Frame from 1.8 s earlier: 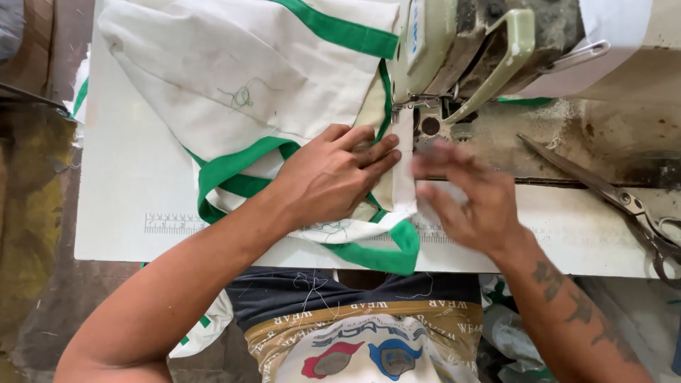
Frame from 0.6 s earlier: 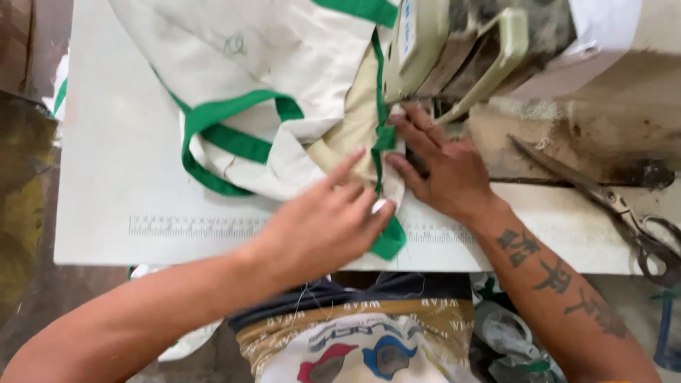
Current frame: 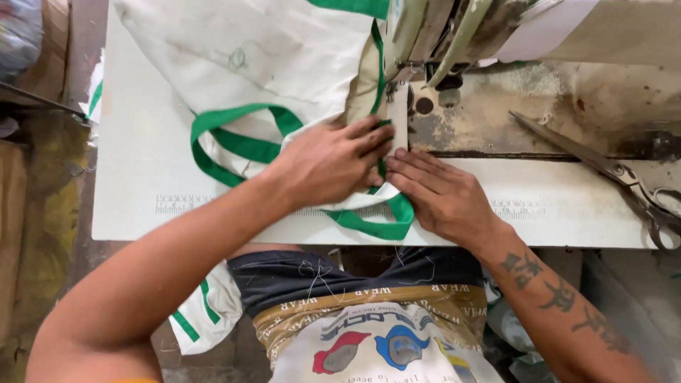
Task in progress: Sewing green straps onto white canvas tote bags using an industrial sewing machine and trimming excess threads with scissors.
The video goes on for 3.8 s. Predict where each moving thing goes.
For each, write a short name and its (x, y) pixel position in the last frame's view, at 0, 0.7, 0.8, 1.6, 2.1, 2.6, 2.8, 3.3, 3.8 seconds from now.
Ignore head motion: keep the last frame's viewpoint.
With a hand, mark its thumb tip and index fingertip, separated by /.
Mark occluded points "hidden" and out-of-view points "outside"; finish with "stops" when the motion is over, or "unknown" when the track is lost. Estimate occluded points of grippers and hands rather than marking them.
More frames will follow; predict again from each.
white canvas tote bag with green straps: (277, 90) (260, 131) (263, 130) (271, 128) (267, 127) (263, 121) (257, 100) (253, 94) (260, 124)
left hand: (390, 178)/(391, 144) (427, 220)/(412, 209) (409, 189)/(410, 168) (390, 182)/(383, 162) (388, 189)/(378, 152) (384, 189)/(395, 156) (382, 162)/(395, 135) (299, 157)/(281, 164) (383, 163)/(375, 111)
right hand: (401, 185)/(385, 175) (414, 202)/(407, 196) (405, 203)/(399, 191) (396, 202)/(391, 190) (392, 201)/(389, 192) (396, 212)/(389, 183) (397, 187)/(387, 163) (394, 174)/(383, 148) (410, 195)/(390, 179)

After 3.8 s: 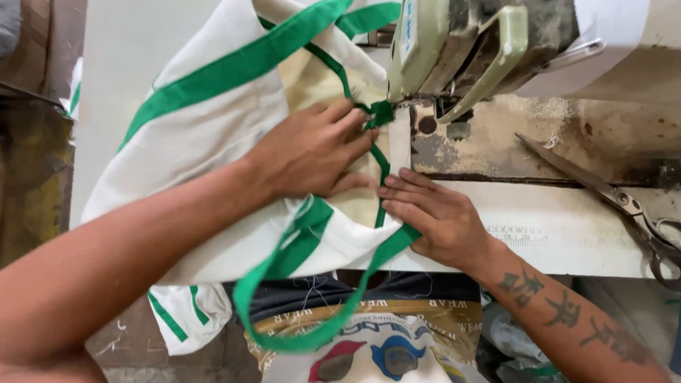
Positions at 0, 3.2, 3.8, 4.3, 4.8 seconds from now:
white canvas tote bag with green straps: (250, 144) (260, 126) (267, 137) stops
large metal scissors: (611, 194) (617, 197) (499, 203) (516, 196) (521, 201)
left hand: (379, 188)/(373, 131) (361, 122)/(360, 90) (360, 123)/(359, 126) (369, 124)/(359, 124) (367, 139)/(355, 138)
right hand: (406, 224)/(386, 204) (585, 191)/(635, 149) (437, 161)/(448, 167) (396, 141)/(413, 131) (402, 152)/(420, 145)

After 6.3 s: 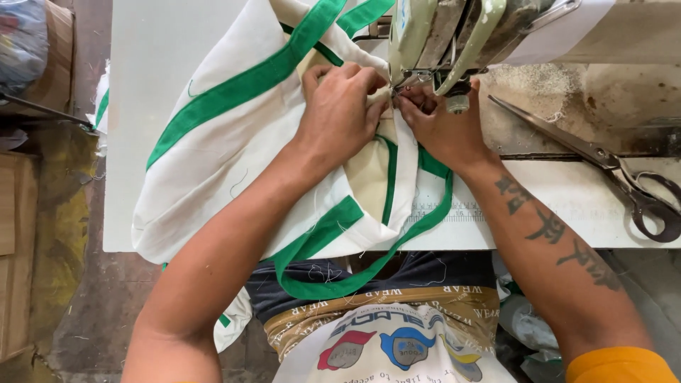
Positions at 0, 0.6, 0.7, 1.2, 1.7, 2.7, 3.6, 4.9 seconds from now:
left hand: (385, 97)/(384, 87) (414, 104)/(402, 101) (418, 103)/(406, 100) (417, 88)/(407, 96) (399, 100)/(396, 114) (406, 150)/(401, 116) (401, 129)/(393, 72) (391, 176)/(394, 123)
right hand: (399, 112)/(401, 108) (409, 119)/(406, 105) (417, 120)/(408, 107) (413, 113)/(427, 91) (409, 107)/(416, 108) (430, 126)/(432, 117) (406, 168)/(407, 118) (401, 167)/(401, 123)

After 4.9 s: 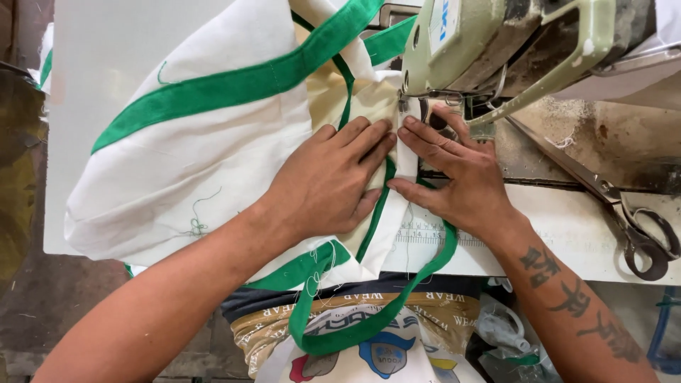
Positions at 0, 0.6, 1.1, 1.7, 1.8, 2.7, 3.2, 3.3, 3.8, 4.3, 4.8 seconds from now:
white canvas tote bag with green straps: (245, 144) (246, 144) (247, 146) (238, 150) (238, 153) (258, 175) (269, 192) (268, 194) (258, 194) (254, 159) (250, 145)
left hand: (384, 192)/(393, 133) (384, 193)/(399, 136) (384, 193)/(398, 135) (381, 189)/(396, 134) (381, 194)/(395, 138) (386, 207)/(407, 165) (372, 209)/(399, 183) (376, 210)/(399, 183) (372, 225)/(399, 186) (374, 191)/(400, 157) (373, 174)/(400, 144)
right hand: (394, 181)/(401, 133) (417, 183)/(429, 135) (486, 83)/(451, 80) (648, 160)/(656, 173) (649, 163)/(660, 170) (415, 232)/(388, 218) (410, 245)/(393, 225) (415, 250)/(397, 223) (389, 227)/(397, 177) (396, 197)/(402, 145) (397, 181)/(424, 100)

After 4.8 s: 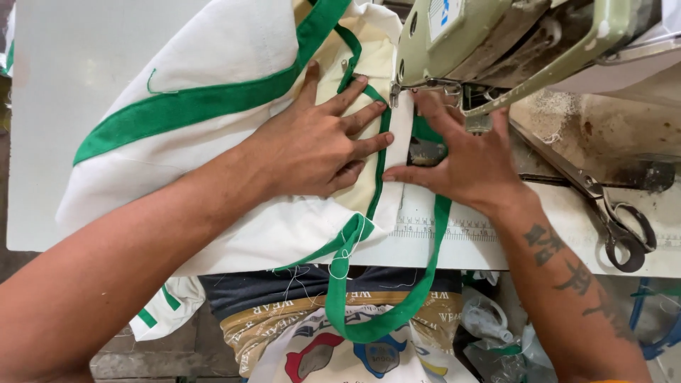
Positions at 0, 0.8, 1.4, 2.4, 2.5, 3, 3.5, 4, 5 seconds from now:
white canvas tote bag with green straps: (239, 133) (242, 124) (246, 121) (197, 150) (193, 172) (177, 200) (187, 199) (189, 198) (189, 192)
large metal scissors: (585, 186) (585, 186) (585, 186) (585, 186) (585, 186) (570, 176) (500, 223) (480, 242) (479, 239)
left hand: (366, 164)/(394, 134) (361, 160)/(393, 129) (367, 157)/(399, 126) (365, 172)/(356, 83) (352, 187)/(343, 96) (338, 164)/(322, 129) (364, 141)/(340, 143) (331, 155)/(365, 120) (308, 180)/(351, 99)
right hand: (390, 172)/(417, 90) (454, 129)/(394, 135) (653, 157)/(667, 168) unknown

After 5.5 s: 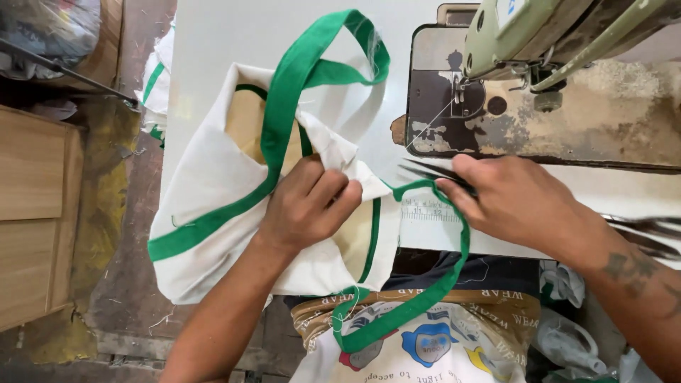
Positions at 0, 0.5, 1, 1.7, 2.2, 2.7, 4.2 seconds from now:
white canvas tote bag with green straps: (271, 191) (273, 191) (271, 210) (272, 215) (271, 215) (256, 233) (240, 227)
large metal scissors: (564, 211) (528, 231) (535, 254) (531, 211) (525, 209) (516, 230) (437, 194)
left hand: (342, 173)/(344, 188) (336, 181)/(340, 194) (357, 203)/(359, 184) (354, 196)/(352, 183) (359, 198)/(352, 194) (329, 176)/(330, 176) (322, 131)/(328, 148)
right hand: (443, 190)/(470, 187) (418, 213)/(447, 210) (420, 231)/(444, 229) (409, 207)/(437, 207) (403, 207)/(435, 208) (462, 191)/(487, 207) (389, 163)/(421, 181)

